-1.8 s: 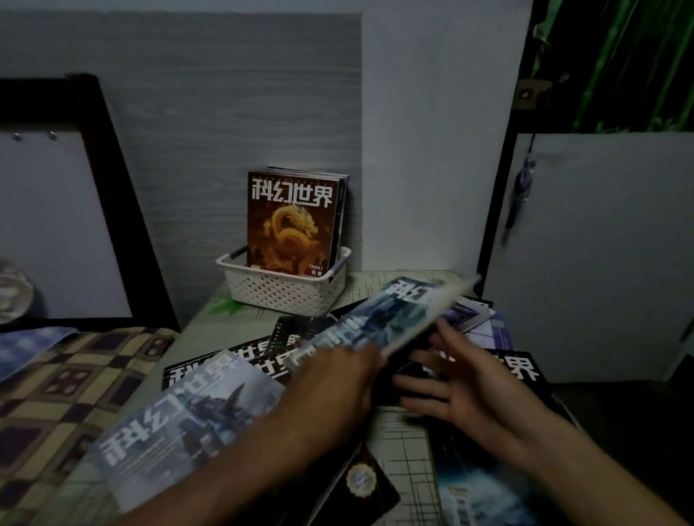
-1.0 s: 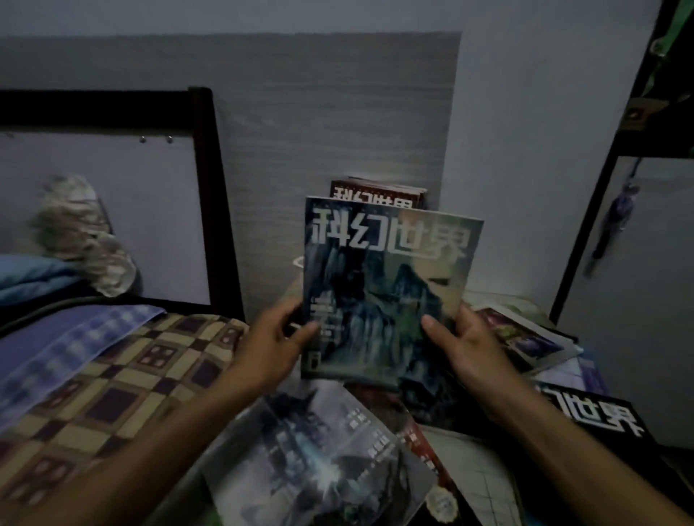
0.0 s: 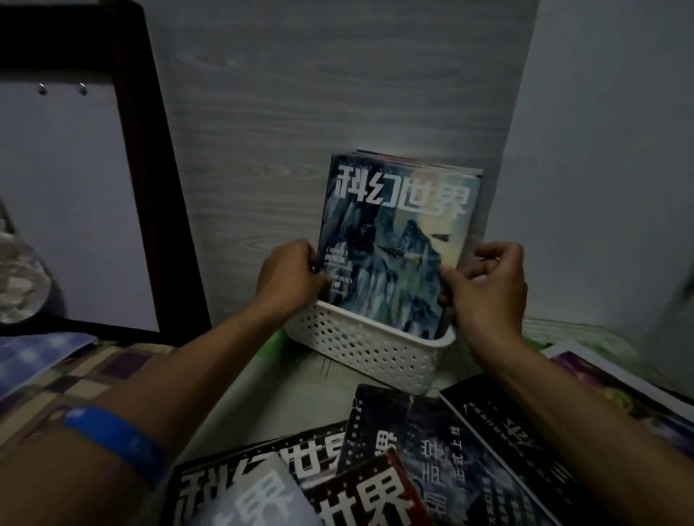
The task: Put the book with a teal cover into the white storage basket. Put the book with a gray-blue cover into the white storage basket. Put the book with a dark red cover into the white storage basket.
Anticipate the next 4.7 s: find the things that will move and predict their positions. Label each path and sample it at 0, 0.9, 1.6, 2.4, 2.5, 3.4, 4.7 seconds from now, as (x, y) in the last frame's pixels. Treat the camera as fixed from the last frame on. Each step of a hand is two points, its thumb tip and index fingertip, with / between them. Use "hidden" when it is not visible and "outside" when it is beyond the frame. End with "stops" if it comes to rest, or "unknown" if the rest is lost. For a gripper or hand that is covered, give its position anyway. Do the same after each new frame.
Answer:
teal-cover magazine: (395, 247) (397, 288) hidden hidden hidden hidden hidden
gray-blue-cover magazine: (255, 502) outside (385, 366) (397, 192) (396, 208) (394, 250) (484, 309)
dark red-cover magazine: (369, 499) (369, 499) (369, 499) (369, 499) (369, 499) (369, 499) outside
left hand: (331, 273)/(319, 262) outside outside/(120, 440) (300, 195)/(295, 187) (312, 213)/(308, 206) (344, 302)/(341, 295) outside
right hand: (445, 260)/(469, 256) outside outside/(616, 477) (459, 230)/(451, 252) (448, 245)/(450, 273) (444, 326)/(446, 331) unknown

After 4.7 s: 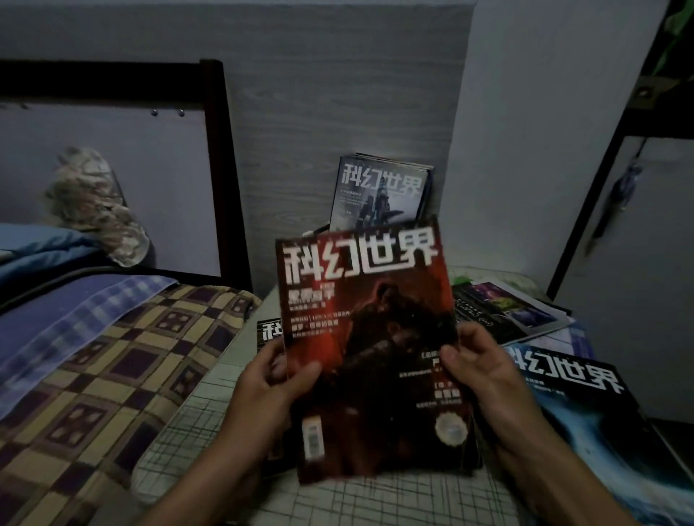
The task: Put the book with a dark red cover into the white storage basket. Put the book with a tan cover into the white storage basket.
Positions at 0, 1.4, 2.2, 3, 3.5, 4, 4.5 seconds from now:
dark red-cover magazine: (374, 352) (375, 184) (364, 204) (364, 204) (364, 204) (364, 204) hidden
tan-cover magazine: (271, 342) (271, 342) (271, 342) (296, 395) (268, 385) (289, 274) (363, 156)
left hand: (315, 360)/(306, 331) (332, 200)/(333, 198) (319, 272)/(318, 269) (275, 373)/(264, 338) (230, 340)/(239, 330) (240, 296)/(251, 285) (313, 179)/(313, 166)
right hand: (437, 351)/(435, 337) (413, 197)/(413, 191) (399, 261)/(398, 258) (337, 412)/(346, 395) (341, 399)/(340, 381) (349, 291)/(338, 274) (408, 183)/(410, 180)

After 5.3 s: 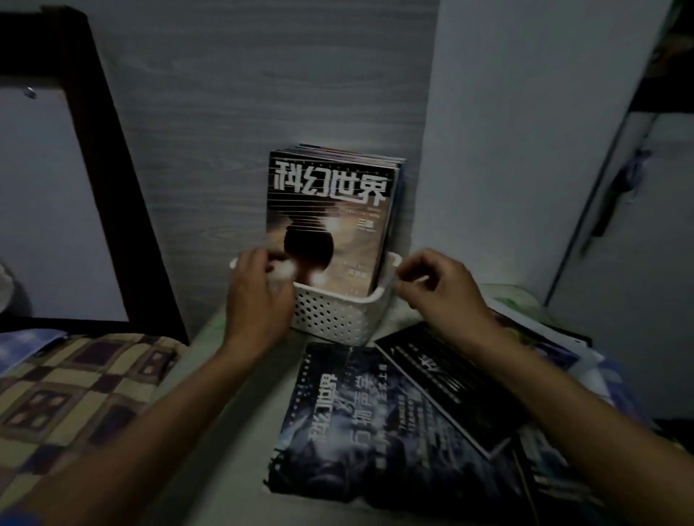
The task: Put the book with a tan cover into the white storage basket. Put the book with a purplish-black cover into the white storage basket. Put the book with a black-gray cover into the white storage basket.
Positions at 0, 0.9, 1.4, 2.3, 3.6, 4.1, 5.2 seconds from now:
purplish-black-cover magazine: (466, 380) (489, 458) (283, 441) (326, 230) (383, 213) stops
black-gray-cover magazine: (396, 434) (396, 434) (396, 434) (396, 434) outside (356, 411) (314, 206)
left hand: (289, 276)/(290, 258) (331, 440)/(347, 423) (190, 490)/(211, 415) (274, 251)/(269, 241) (302, 435)/(318, 435) (216, 306)/(243, 292) (263, 222)/(267, 228)
right hand: (393, 280)/(398, 278) outside (393, 463)/(368, 443) (362, 260)/(372, 264) outside (431, 338)/(428, 355) (348, 244)/(352, 234)

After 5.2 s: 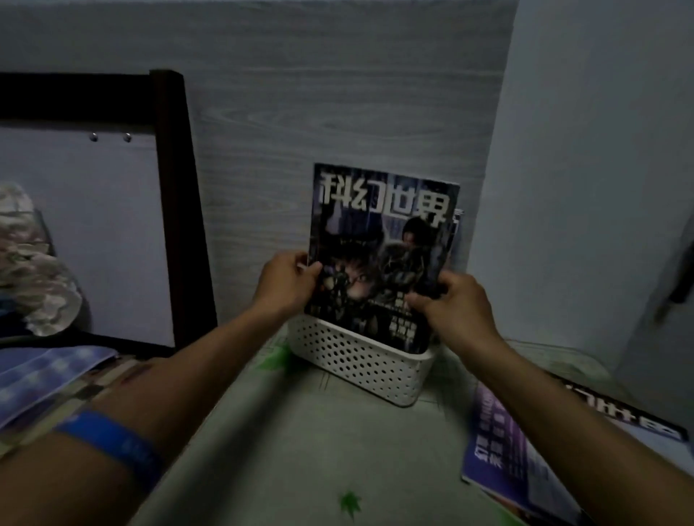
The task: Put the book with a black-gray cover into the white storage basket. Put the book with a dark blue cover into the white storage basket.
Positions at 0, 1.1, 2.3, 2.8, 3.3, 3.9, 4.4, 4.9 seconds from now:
purplish-black-cover magazine: (449, 268) (449, 268) (449, 268) (449, 268) (449, 268) (468, 266) hidden hidden
black-gray-cover magazine: (380, 258) (423, 278) (423, 278) (423, 278) (423, 278) (438, 257) hidden hidden
dark blue-cover magazine: hidden outside (457, 210) (347, 283) (347, 283) (367, 290) (382, 288) (365, 265)
white perforated storage basket: (361, 360) (361, 360) (361, 360) (371, 364) (371, 406) (366, 402) stops
left hand: (319, 265)/(322, 270) outside (337, 209)/(348, 151) (386, 348)/(357, 354) (415, 398)/(382, 407) (329, 285)/(328, 284) (357, 278)/(349, 253) (336, 247)/(321, 219)
right hand: (405, 294)/(409, 284) outside (493, 254)/(480, 252) (394, 326)/(397, 341) (414, 396)/(423, 417) (410, 303)/(424, 270) (424, 289)/(436, 256) (406, 268)/(437, 211)

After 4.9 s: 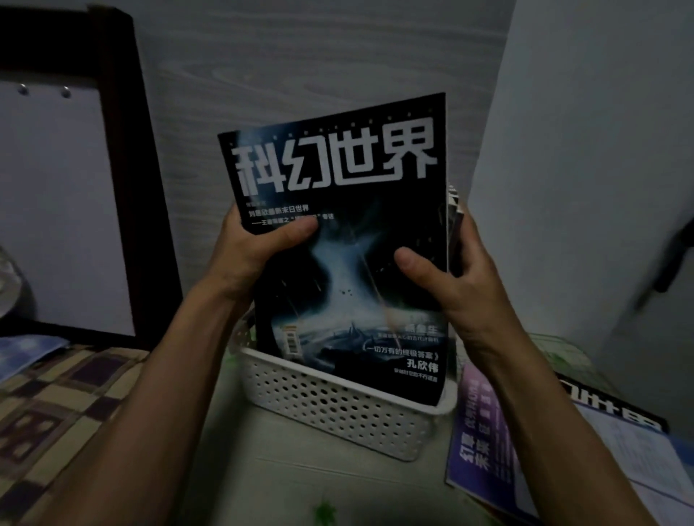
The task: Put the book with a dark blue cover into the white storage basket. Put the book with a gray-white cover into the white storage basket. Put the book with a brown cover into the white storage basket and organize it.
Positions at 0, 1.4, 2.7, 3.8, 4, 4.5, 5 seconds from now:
dark blue-cover magazine: (347, 252) (371, 280) (437, 330) (437, 330) hidden hidden hidden
gray-white-cover magazine with purple back: (580, 461) (580, 461) outside (358, 279) (366, 280) (379, 287) (379, 287)
brown-cover magazine with robot: (613, 405) (613, 405) (613, 405) (613, 405) (613, 405) (577, 485) outside
left hand: (313, 229)/(297, 196) (347, 278)/(321, 238) (593, 502)/(551, 426) (305, 307)/(299, 294) (307, 307)/(271, 287) (535, 525)/(499, 490) outside
right hand: (394, 256)/(430, 189) (397, 288)/(421, 254) outside (412, 280)/(437, 278) (417, 303)/(442, 319) (577, 515)/(577, 457) outside

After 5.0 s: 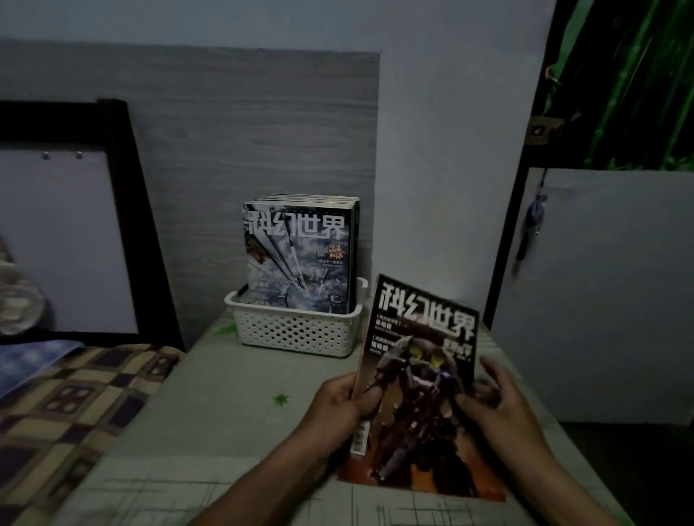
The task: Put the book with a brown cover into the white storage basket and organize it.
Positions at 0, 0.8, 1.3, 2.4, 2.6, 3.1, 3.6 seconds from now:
brown-cover magazine with robot: (421, 388) (305, 257) (304, 265) (314, 250) stops
white perforated storage basket: (295, 328) (295, 328) (296, 326) (307, 306) stops
left hand: (378, 395)/(392, 391) (262, 269)/(263, 253) (281, 345)/(249, 307) (295, 280)/(292, 257) (290, 287)/(290, 253) (282, 271)/(279, 237) (297, 187)/(293, 207)
right hand: (448, 394)/(465, 354) (343, 262)/(349, 257) (333, 341)/(342, 317) (319, 281)/(334, 253) (318, 283)/(334, 252) (328, 261)/(343, 231) (316, 185)/(330, 199)

